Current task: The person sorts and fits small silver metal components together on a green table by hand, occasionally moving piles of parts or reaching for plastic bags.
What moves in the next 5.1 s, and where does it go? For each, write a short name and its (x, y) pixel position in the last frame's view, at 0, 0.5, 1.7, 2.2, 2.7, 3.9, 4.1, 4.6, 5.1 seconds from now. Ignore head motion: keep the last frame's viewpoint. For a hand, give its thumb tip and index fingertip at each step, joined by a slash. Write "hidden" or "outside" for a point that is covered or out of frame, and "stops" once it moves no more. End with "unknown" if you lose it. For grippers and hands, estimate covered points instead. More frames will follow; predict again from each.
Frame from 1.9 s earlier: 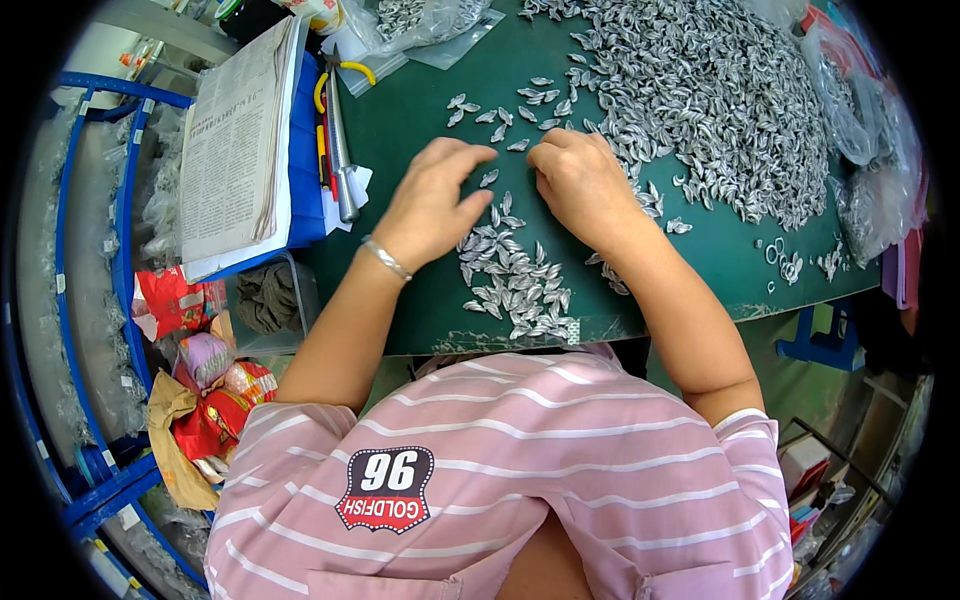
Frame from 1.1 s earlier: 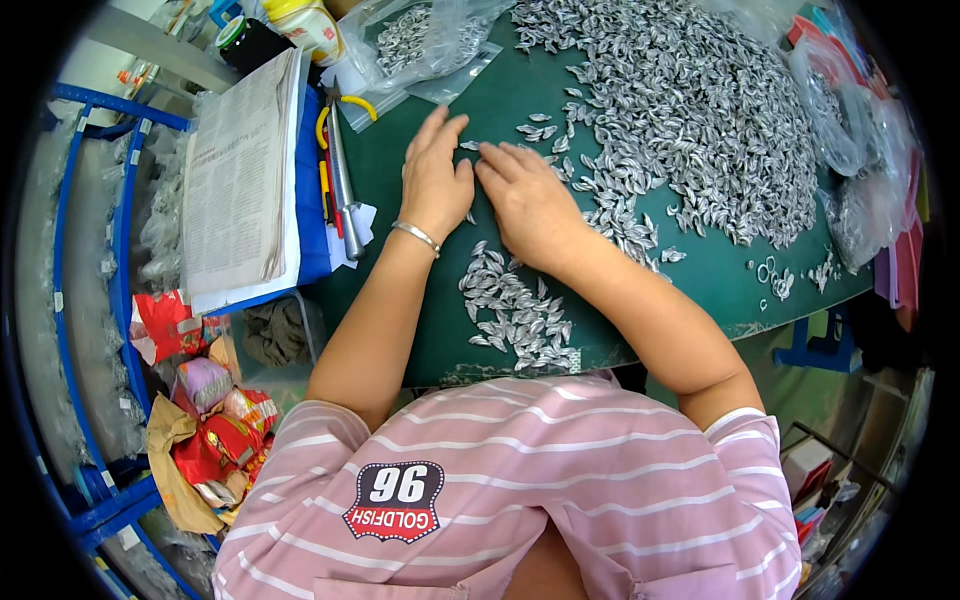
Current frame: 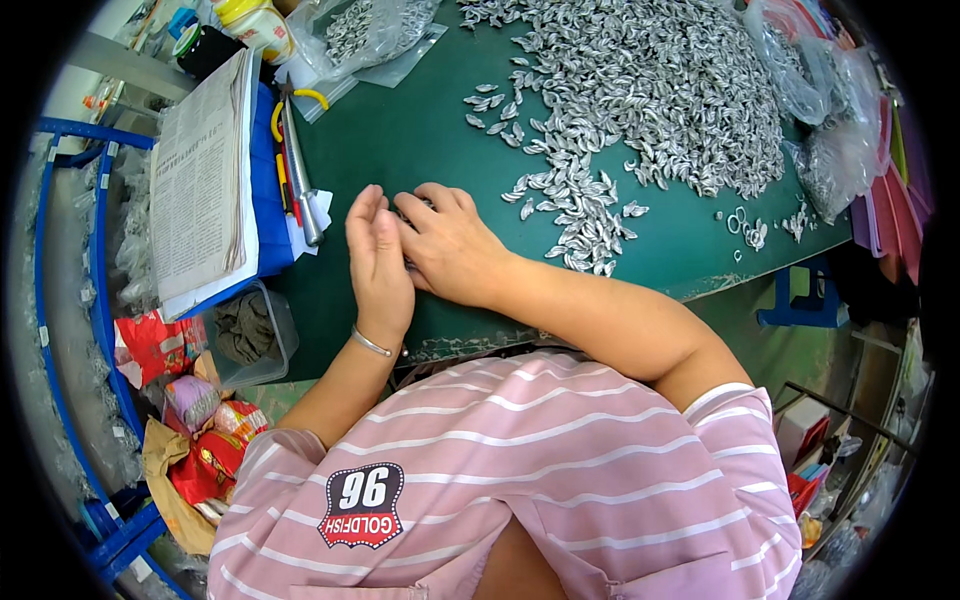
handful of small silver leaf-shaped metal pieces: (403, 237) (411, 193) hidden hidden hidden hidden hidden hidden hidden
left hand: (374, 217)/(373, 188) (396, 216)/(387, 186) (484, 227)/(492, 198) (525, 269)/(535, 248) (521, 274)/(527, 267) (539, 292)/(556, 281) (519, 289)/(533, 283) (530, 281)/(539, 274) (533, 266)/(550, 255)
right hand: (405, 267)/(395, 222) (398, 166)/(403, 169) (794, 111)/(791, 95) (822, 64)/(826, 62) (728, 132)/(721, 110) (593, 282)/(591, 261) (585, 281)/(588, 270) (581, 302)/(577, 286) (576, 280)/(577, 266)

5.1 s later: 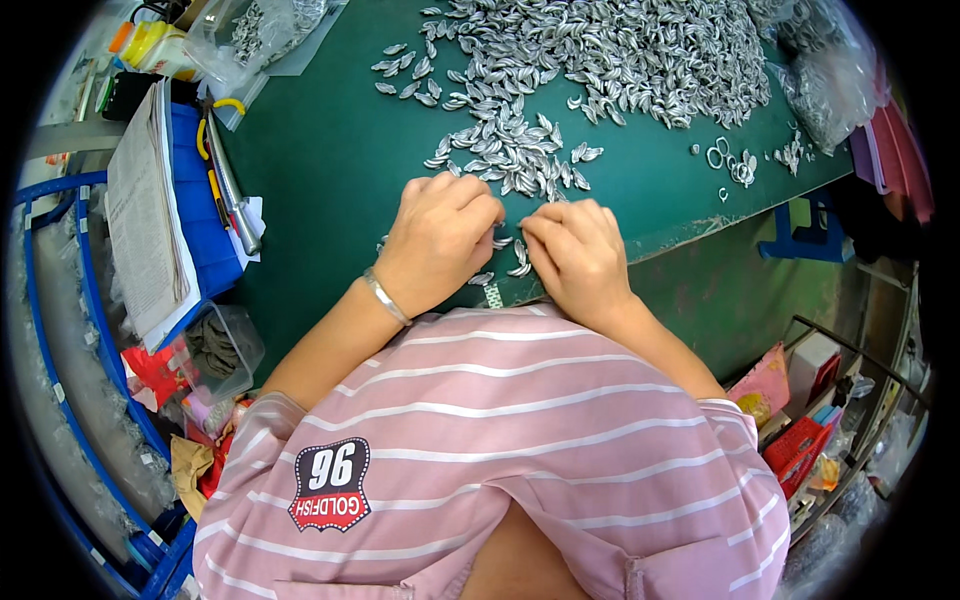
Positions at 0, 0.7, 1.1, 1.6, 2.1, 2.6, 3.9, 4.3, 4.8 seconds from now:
left hand: (479, 233)/(493, 219) (468, 209)/(482, 200) (471, 238)/(481, 232) (476, 234)/(490, 222) (485, 223)/(506, 209) (477, 239)/(491, 234) (472, 200)/(477, 194) (443, 177)/(446, 156) (449, 218)/(452, 201)
right hand: (530, 241)/(526, 226) (572, 215)/(571, 198) (537, 257)/(533, 243) (545, 242)/(533, 220) (570, 212)/(561, 191) (556, 228)/(547, 216) (515, 186)/(510, 173) (518, 175)/(511, 160) (509, 185)/(495, 169)

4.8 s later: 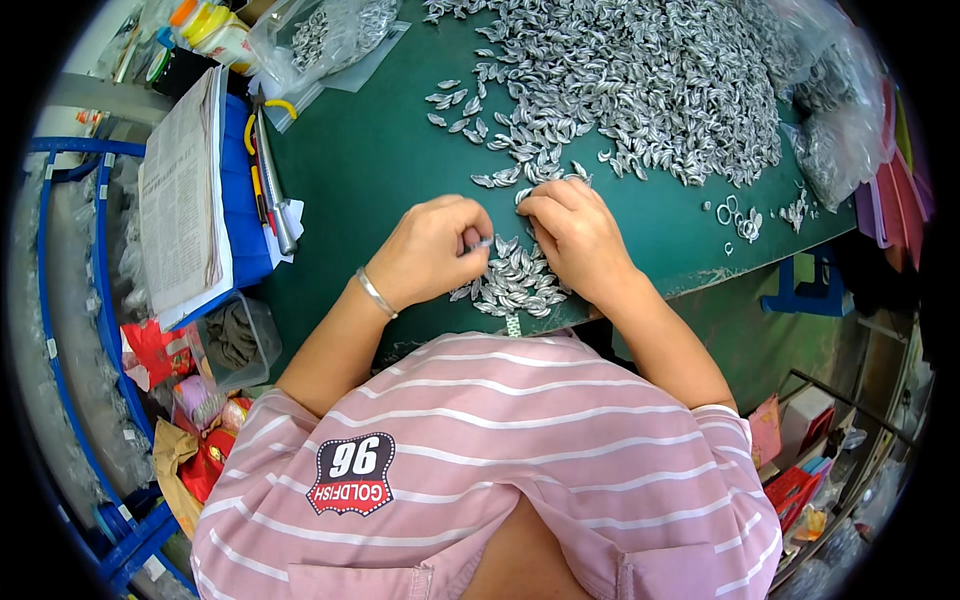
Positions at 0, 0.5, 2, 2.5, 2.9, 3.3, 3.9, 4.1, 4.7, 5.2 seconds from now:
small silver leaf-shaped metal piece: hidden hidden (515, 235) (484, 217) (483, 217) (483, 217) (491, 216) hidden hidden hidden
left hand: (479, 248)/(484, 233) (498, 229)/(499, 218) (512, 243)/(508, 235) (467, 229)/(469, 228) (462, 241)/(462, 238) (465, 244)/(463, 242) (482, 221)/(486, 212) (477, 251)/(482, 239) (457, 184)/(456, 178) (511, 205)/(513, 198)
right hand: (536, 224)/(526, 208) (531, 237)/(524, 226) (522, 251)/(526, 234) (828, 167)/(832, 162) (882, 147)/(883, 138) (874, 159)/(876, 163) (695, 157)/(684, 132) (579, 212)/(573, 195) (579, 196)/(569, 184) (577, 211)/(554, 193)

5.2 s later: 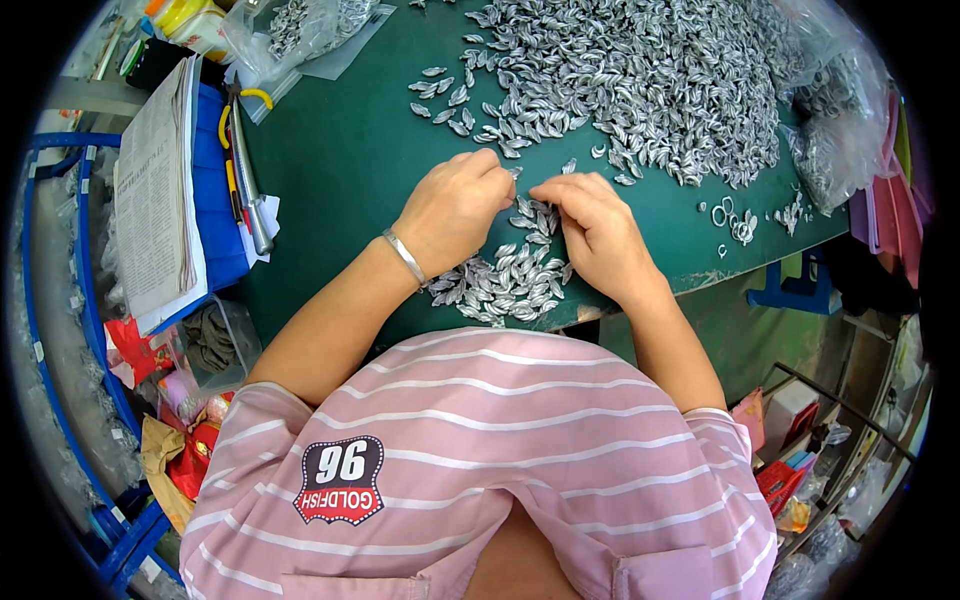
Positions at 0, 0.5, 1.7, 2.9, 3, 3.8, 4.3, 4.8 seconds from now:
left hand: (499, 201)/(501, 194) (365, 127)/(368, 103) (481, 189)/(478, 177) (484, 171)/(498, 149) (486, 175)/(497, 154) (454, 144)/(459, 128) (429, 149)/(438, 125) (430, 122)/(433, 95)
right hand: (568, 209)/(545, 190) (578, 211)/(566, 178) (532, 190)/(535, 179) (566, 169)/(552, 149) (557, 174)/(545, 156) (516, 149)/(474, 128) (495, 147)/(472, 132) (479, 130)/(455, 114)

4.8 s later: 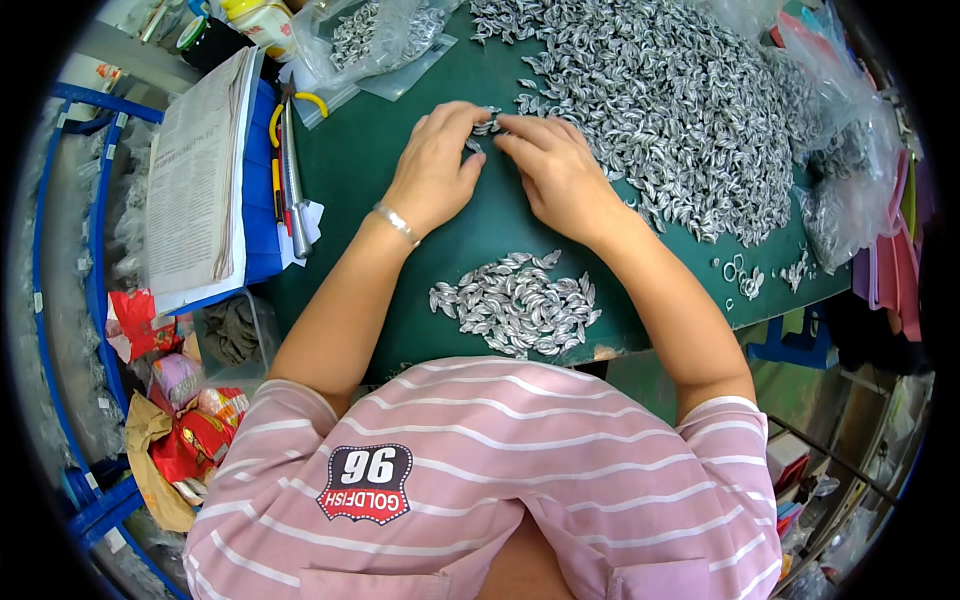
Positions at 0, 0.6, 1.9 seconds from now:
left hand: (478, 159)/(485, 134) (463, 207)/(464, 193) (547, 206)/(553, 194)
right hand: (524, 173)/(504, 155) (530, 214)/(518, 202) (613, 234)/(593, 201)

